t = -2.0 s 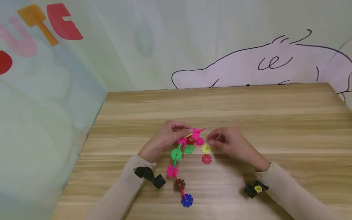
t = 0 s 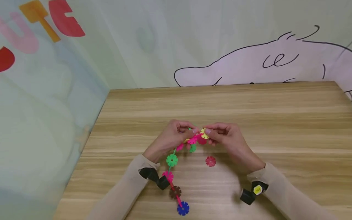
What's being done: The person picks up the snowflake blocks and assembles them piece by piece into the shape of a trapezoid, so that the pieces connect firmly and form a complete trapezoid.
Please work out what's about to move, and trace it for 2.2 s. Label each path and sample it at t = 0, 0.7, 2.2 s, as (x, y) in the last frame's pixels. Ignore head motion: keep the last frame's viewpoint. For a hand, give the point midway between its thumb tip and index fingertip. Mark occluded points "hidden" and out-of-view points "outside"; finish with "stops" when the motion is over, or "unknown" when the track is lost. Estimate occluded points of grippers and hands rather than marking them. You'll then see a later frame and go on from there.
multicolored snowflake block chain: (172, 160) (190, 158) hidden
yellow snowflake block: (204, 133) (193, 117) hidden
left hand: (192, 131) (184, 118) unknown
right hand: (198, 130) (204, 161) unknown

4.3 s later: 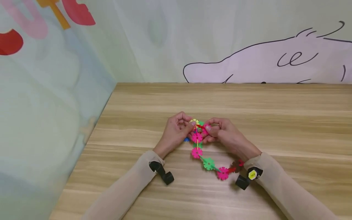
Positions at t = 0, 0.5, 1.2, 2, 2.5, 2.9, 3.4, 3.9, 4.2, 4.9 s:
multicolored snowflake block chain: (208, 164) (205, 160) (204, 157) (203, 158) (190, 157) stops
yellow snowflake block: (194, 123) (187, 121) (185, 119) (183, 120) (171, 121) stops
red snowflake block: (201, 127) (193, 125) (191, 123) (189, 123) (177, 123) stops
pink snowflake block: (207, 129) (199, 128) (197, 126) (195, 126) (183, 126) stops
green snowflake block: (201, 123) (201, 123) (206, 127) (202, 129) (189, 129) stops
left hand: (188, 123) (180, 120) (178, 117) (174, 119) (163, 119) stops
right hand: (197, 128) (196, 122) (199, 130) (196, 129) (195, 137) (191, 132) (192, 131) (191, 131) (192, 129) (199, 144)

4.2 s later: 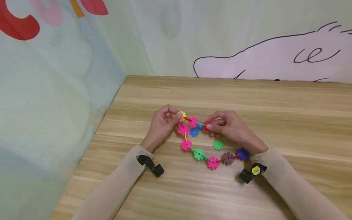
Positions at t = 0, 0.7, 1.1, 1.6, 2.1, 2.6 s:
green snowflake block: (218, 145) (213, 140) (207, 134) (206, 133) (208, 132) hidden
right hand: (201, 125) (208, 140) (205, 135) (204, 134) (205, 131) unknown

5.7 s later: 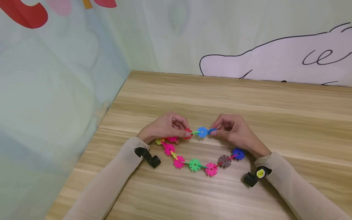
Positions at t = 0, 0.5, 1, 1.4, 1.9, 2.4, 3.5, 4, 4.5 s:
multicolored snowflake block chain: (195, 165) (196, 165) (201, 164) (203, 161) (200, 164) (199, 163) (202, 164) (204, 156) (202, 157)
yellow snowflake block: (159, 141) (160, 141) (163, 143) (164, 143) (164, 143) (164, 142) (165, 148) stops
pink snowflake block: (173, 139) (174, 140) (176, 139) (177, 139) (178, 141) (178, 141) (188, 140) stops
red snowflake block: (188, 133) (188, 133) (191, 133) (192, 132) (193, 135) (194, 135) (201, 130) stops
green snowflake block: (195, 133) (196, 133) (199, 132) (199, 131) (201, 134) (202, 134) (209, 131) stops
blue snowflake block: (202, 133) (203, 133) (206, 132) (207, 130) (208, 135) (208, 135) (216, 128) stops
blue snowflake block: (212, 130) (212, 130) (214, 129) (216, 128) (218, 132) (218, 133) (222, 129) (226, 128) (226, 127)
left hand: (182, 135) (183, 135) (187, 133) (188, 134) (189, 136) (189, 136) (197, 133) stops
right hand: (205, 132) (207, 133) (209, 130) (235, 138) (220, 129) (218, 127) (218, 126) (228, 121) (227, 121)

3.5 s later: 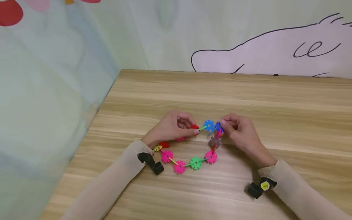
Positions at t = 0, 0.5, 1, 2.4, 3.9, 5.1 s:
multicolored snowflake block chain: (196, 163) (197, 155) (196, 156) (199, 163) (194, 164) (191, 158)
yellow snowflake block: (158, 148) (156, 149) (156, 148) hidden hidden (150, 144)
pink snowflake block: (181, 139) (181, 140) (181, 141) (180, 145) hidden (180, 149)
blue snowflake block: (209, 126) (209, 127) (210, 128) (209, 128) (202, 123) (203, 125)
left hand: (190, 132) (190, 133) (191, 133) (206, 126) (204, 126) (206, 128)
right hand: (211, 123) (221, 118) (219, 118) (217, 119) (216, 121) (214, 121)

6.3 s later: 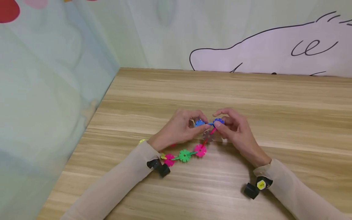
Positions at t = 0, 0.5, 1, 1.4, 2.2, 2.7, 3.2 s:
yellow snowflake block: (143, 141) (144, 138) (162, 154) (162, 156) (160, 157) (144, 141) hidden
red snowflake block: hidden hidden (160, 149) (160, 150) (154, 142) (150, 137) hidden
pink snowflake block: (173, 145) (171, 145) (172, 144) (171, 144) (170, 145) (177, 130) hidden
blue snowflake block: (199, 124) (200, 127) (202, 128) (202, 128) (202, 130) (207, 125) hidden
left hand: (201, 127) (199, 131) (200, 129) (201, 130) (203, 127) (150, 130) unknown
right hand: (207, 120) (204, 128) (207, 125) (207, 127) (205, 132) (210, 126) unknown

